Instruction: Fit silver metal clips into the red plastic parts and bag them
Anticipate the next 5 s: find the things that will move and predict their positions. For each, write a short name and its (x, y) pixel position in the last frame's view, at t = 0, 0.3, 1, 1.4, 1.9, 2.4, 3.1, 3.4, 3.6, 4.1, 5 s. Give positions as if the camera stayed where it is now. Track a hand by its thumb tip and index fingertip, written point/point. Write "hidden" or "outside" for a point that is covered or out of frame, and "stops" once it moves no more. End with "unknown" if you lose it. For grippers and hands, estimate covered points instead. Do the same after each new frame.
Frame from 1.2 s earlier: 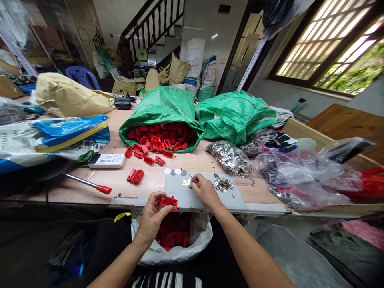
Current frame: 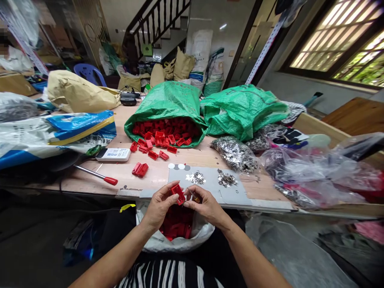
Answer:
red plastic part: (178, 194) (179, 193) (177, 191) (178, 191) (178, 192) (177, 191) (176, 196) (180, 204) (177, 215) hidden hidden
small yellow-handled screwdriver: (196, 197) (195, 194) (195, 196) (191, 197) (188, 197) (188, 194) (188, 195) hidden hidden hidden (168, 163)
left hand: (179, 195)/(179, 181) (181, 195)/(180, 183) (181, 196)/(185, 185) (181, 197)/(185, 185) (180, 197)/(184, 187) (182, 196)/(182, 188) (172, 190)/(177, 190) (177, 196)/(178, 199) (185, 217)/(183, 212) (153, 174)/(148, 163) (161, 176)/(164, 168)
right hand: (184, 203)/(185, 197) (185, 198)/(189, 197) (192, 197)/(188, 195) (191, 199)/(186, 197) (190, 197)/(187, 198) (190, 197)/(186, 195) (184, 200)/(178, 191) (188, 198)/(181, 201) (189, 200)/(183, 203) (186, 201)/(181, 204) (171, 166)/(165, 163)

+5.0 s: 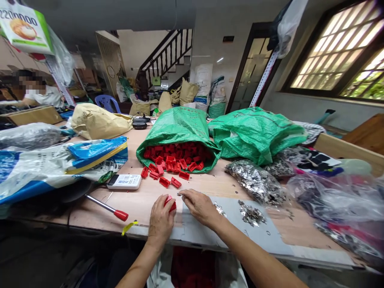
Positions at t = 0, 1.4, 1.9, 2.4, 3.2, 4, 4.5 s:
small yellow-handled screwdriver: (180, 194) (165, 159) hidden hidden hidden hidden hidden
bunch of red plastic parts: hidden (168, 171) (169, 170) (170, 169) hidden (166, 184) (168, 188)
left hand: (172, 208)/(176, 199) (168, 208)/(169, 192) (164, 206)/(168, 193) unknown
right hand: (184, 198)/(177, 194) (167, 162)/(165, 161) unknown

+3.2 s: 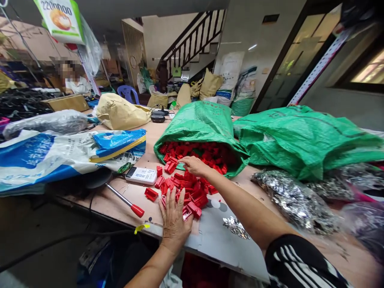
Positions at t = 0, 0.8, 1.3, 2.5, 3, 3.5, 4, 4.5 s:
red plastic part: hidden hidden hidden (182, 223) (201, 267) (203, 263) (207, 258) outside
small yellow-handled screwdriver: hidden hidden hidden (216, 240) (259, 249) (265, 254) (246, 269) (239, 282)
bunch of red plastic parts: hidden (183, 185) (188, 194) stops
left hand: (188, 211)/(183, 190) (188, 212)/(184, 191) (188, 213)/(184, 206) (184, 228)/(188, 227) (208, 275)/(201, 256) (209, 270)/(206, 253) (208, 264)/(206, 250) (225, 281)/(224, 272)

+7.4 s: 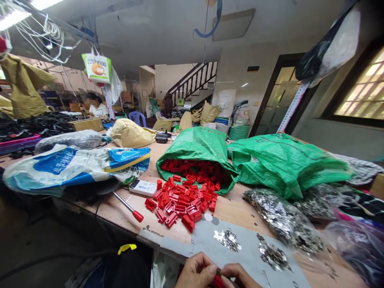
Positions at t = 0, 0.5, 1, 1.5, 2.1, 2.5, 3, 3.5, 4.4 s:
red plastic part: (217, 281) (209, 264) (201, 249) (197, 251) (201, 258) (205, 279) (193, 252) (198, 275) (193, 247)
small yellow-handled screwdriver: hidden hidden (241, 279) (221, 267) (234, 268) (227, 282) (235, 260) (231, 249) (225, 234)

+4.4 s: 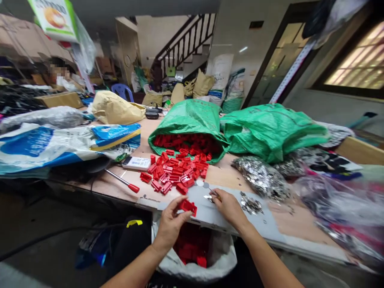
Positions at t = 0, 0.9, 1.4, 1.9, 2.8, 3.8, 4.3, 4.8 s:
red plastic part: (188, 208) (196, 210) (193, 208) (198, 212) (193, 211) stops
small yellow-handled screwdriver: (216, 195) (215, 212) (219, 215) (219, 218) (210, 219) (202, 219) stops
left hand: (192, 213)/(188, 199) (198, 216)/(198, 201) (196, 210)/(192, 194) (199, 216)/(195, 198) (195, 217)/(199, 206) stops
right hand: (214, 197)/(211, 197) (201, 209)/(205, 211) (206, 210)/(208, 214) (206, 216)/(210, 219) (209, 222)/(203, 214) (204, 222)/(198, 220) stops

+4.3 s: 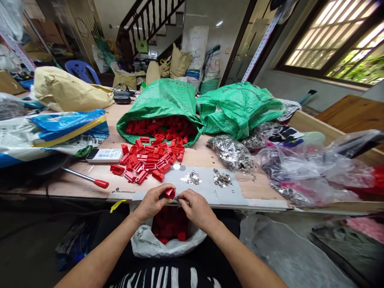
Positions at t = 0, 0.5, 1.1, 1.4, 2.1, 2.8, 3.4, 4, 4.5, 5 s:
red plastic part: (170, 194) (170, 193) (170, 195) (170, 194) (171, 194) (165, 195) (169, 199) (173, 218) hidden hidden
red plastic part: (158, 175) (158, 175) (158, 175) (158, 175) (158, 175) (158, 175) (158, 175) (158, 175) (158, 175) (162, 199)
small yellow-handled screwdriver: (181, 200) (179, 200) (177, 200) (181, 200) hidden hidden hidden (178, 208) (177, 203) (177, 199)
left hand: (172, 199)/(175, 190) (171, 199)/(176, 189) (170, 199)/(176, 190) (170, 200)/(175, 192) (170, 199)/(178, 188) (163, 189)/(162, 192) (165, 192)/(170, 192) (173, 214)/(171, 218) (169, 214)/(168, 211) (165, 201)/(160, 186)
right hand: (181, 200)/(177, 200) (182, 200)/(177, 201) (182, 200)/(176, 202) (180, 201)/(177, 201) (179, 200)/(175, 201) (180, 199)/(174, 187) (178, 192)/(171, 197) (176, 218)/(174, 207) (161, 180)/(162, 174) (169, 198)/(170, 201)

